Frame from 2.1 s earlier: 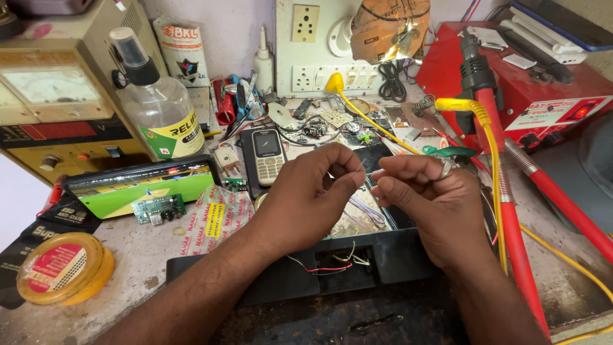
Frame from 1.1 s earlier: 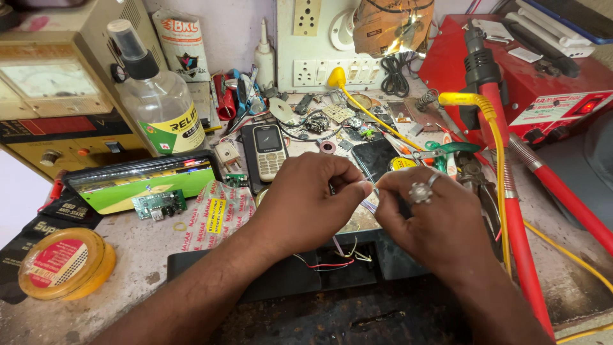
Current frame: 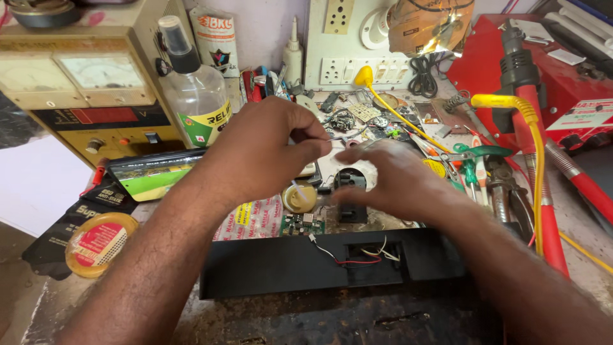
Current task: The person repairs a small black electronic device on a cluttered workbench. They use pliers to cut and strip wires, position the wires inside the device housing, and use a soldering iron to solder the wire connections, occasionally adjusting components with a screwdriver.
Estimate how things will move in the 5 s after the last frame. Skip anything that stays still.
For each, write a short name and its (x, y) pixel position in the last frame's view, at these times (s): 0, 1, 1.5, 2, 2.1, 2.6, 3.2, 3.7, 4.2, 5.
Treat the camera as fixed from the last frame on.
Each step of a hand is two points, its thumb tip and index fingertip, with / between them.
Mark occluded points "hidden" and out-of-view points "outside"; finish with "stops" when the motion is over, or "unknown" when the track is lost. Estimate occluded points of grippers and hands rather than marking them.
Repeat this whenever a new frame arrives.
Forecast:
thin purple and white ribbon wire: (297, 187) (335, 194) (336, 194) (340, 183) (342, 183) (344, 197) (349, 194) (351, 201) (355, 205) (349, 199)
green-handled wire cutters: (460, 161) (460, 161) (460, 171) (435, 177) (430, 183) (426, 191) (434, 192) (432, 191) (428, 193) (438, 179)
left hand: (323, 149)/(321, 145) (361, 156)/(365, 153) (363, 157)/(368, 152) (362, 137)/(369, 135) (366, 139)/(372, 138) (375, 157)/(379, 157) (380, 154)/(387, 146) (383, 159)/(388, 153) (381, 158)/(381, 160) (379, 157)/(382, 151)
right hand: (336, 195)/(342, 152) (476, 231)/(454, 141) (473, 213)/(447, 132) (437, 222)/(422, 145) (429, 226)/(413, 150) (421, 226)/(409, 151) (423, 225)/(420, 151) (426, 227)/(422, 157) (419, 226)/(422, 159) (432, 218)/(427, 151)

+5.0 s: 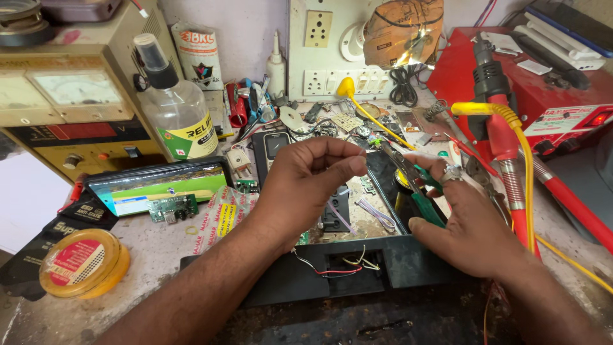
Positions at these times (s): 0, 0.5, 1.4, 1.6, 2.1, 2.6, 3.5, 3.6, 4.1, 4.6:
thin purple and white ribbon wire: (333, 208) (318, 205) hidden hidden hidden hidden (307, 226) (307, 230) (309, 237) (310, 239)
green-handled wire cutters: (415, 187) (430, 171) stops
yellow soldering iron: (465, 108) (465, 108) (465, 108) (465, 108) (465, 108) (465, 108) (504, 108) (487, 139) (451, 156) (448, 158)
left hand: (361, 166)/(365, 159) (338, 162)/(339, 155) (276, 196)/(279, 196) (276, 196)/(279, 194) (273, 199)/(275, 196) (276, 197)/(276, 194) (327, 180)/(327, 176) (323, 187)/(324, 184) (324, 189)/(328, 189) (326, 185)/(328, 184)
right hand: (416, 224)/(409, 159) (425, 187)/(435, 149) (414, 180)/(434, 140) (416, 175)/(432, 137) (416, 177)/(432, 138) (415, 170)/(435, 133) (480, 106)/(485, 112) (473, 133)/(475, 134) (433, 150)/(435, 152) (435, 151)/(438, 152)

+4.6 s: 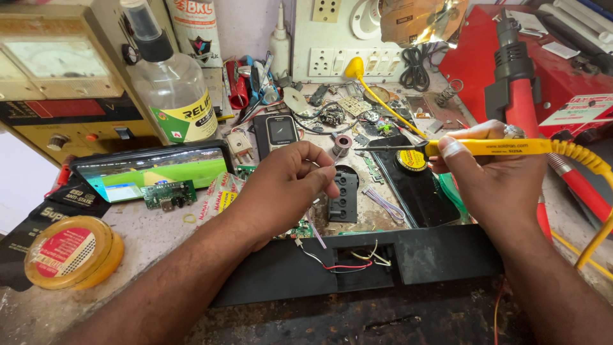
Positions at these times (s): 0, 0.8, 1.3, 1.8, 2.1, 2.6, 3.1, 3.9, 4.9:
thin purple and white ribbon wire: (313, 228) (315, 231) (311, 243) (309, 246) (309, 246) (309, 246) (307, 248) (306, 247) (307, 256)
yellow soldering iron: (467, 148) (493, 146) (518, 233) (513, 237) (512, 236) (511, 237) (531, 236) (520, 236) (568, 236)
left hand: (331, 172)/(333, 172) (334, 174)/(336, 173) (342, 185)/(343, 188) (344, 187)/(345, 192) (344, 188)/(346, 191) (345, 188)/(346, 192) (345, 188)/(345, 194) (346, 191)/(347, 193) (341, 203)/(352, 187)
right hand: (446, 140)/(449, 140) (492, 134)/(488, 138) (568, 244)/(527, 237) (558, 248)/(517, 244) (556, 247)/(518, 243) (551, 247)/(517, 242) (554, 246)/(521, 239) (549, 249)/(520, 238) (603, 290)/(560, 268)

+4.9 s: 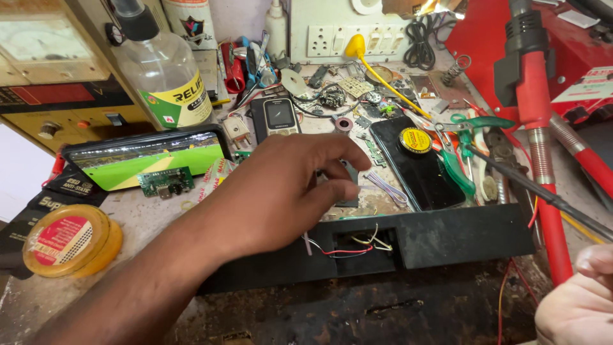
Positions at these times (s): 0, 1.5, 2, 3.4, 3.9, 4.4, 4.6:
thin purple and white ribbon wire: (307, 241) (369, 227) (369, 229) stops
yellow soldering iron: (579, 218) (589, 336) (587, 336) (583, 336) (590, 339) (607, 342) (594, 341)
left hand: (341, 188)/(353, 172) (358, 226)/(350, 222) (358, 218)/(350, 218) (362, 222)/(350, 222) (360, 223)/(349, 222) (357, 225)/(349, 222) (350, 224)/(348, 224)
right hand: outside/(570, 251) (608, 311)/(576, 283) (599, 310)/(575, 283) (591, 309)/(579, 281) (594, 310)/(582, 280) (595, 314)/(588, 283) (588, 310)/(581, 280)

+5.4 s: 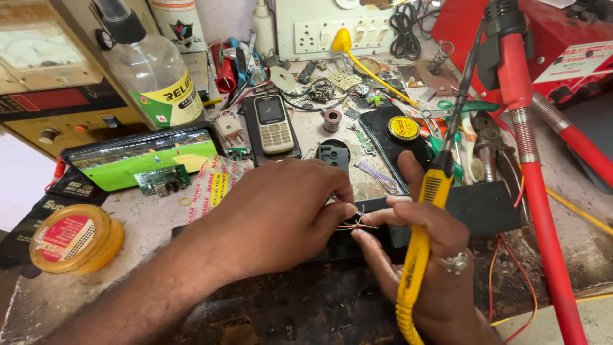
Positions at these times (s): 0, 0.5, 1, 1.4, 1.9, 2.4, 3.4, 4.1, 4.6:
yellow soldering iron: (434, 192) (445, 221) (464, 201) (459, 204) (454, 210) (451, 210) (460, 216) (466, 216) (464, 207)
left hand: (348, 211)/(339, 201) (363, 210)/(355, 211) (356, 217)/(357, 217) (360, 219)/(355, 217) (358, 220)/(359, 221) (365, 219)/(358, 220) (357, 211)/(349, 208) (350, 222)/(345, 217) (359, 223)/(352, 220)
right hand: (367, 240)/(396, 214) (371, 241)/(415, 237) (381, 238)/(442, 216) (381, 236)/(434, 216) (382, 236)/(430, 219) (380, 233)/(433, 222) (383, 238)/(430, 222) (381, 251)/(444, 231) (379, 240)/(441, 218)

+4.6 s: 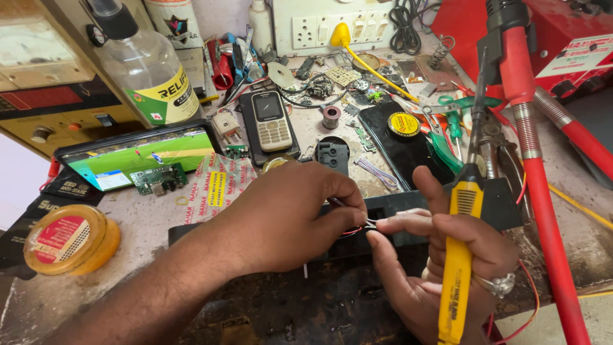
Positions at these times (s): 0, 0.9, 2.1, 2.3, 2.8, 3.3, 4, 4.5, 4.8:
thin purple and white ribbon wire: (341, 204) (331, 205) (334, 205) (334, 205) (335, 204) (333, 204) (332, 199) (356, 186) (352, 182)
yellow soldering iron: (466, 204) (452, 211) (553, 333) (552, 334) (551, 329) (593, 321) (432, 201) (456, 165) (451, 161)
left hand: (358, 221)/(352, 218) (352, 219)/(344, 217) (355, 222)/(349, 225) (355, 222)/(350, 224) (355, 220)/(349, 225) (353, 221)/(348, 223) (354, 213)/(347, 211) (364, 194)/(359, 187) (366, 190)/(362, 184)
right hand: (379, 238)/(441, 215) (378, 256)/(439, 217) (515, 320)/outside (514, 320)/(611, 283) (511, 317)/(602, 283) (509, 312)/(598, 284) (365, 245)/(418, 212) (386, 223)/(396, 203) (383, 215)/(436, 162)

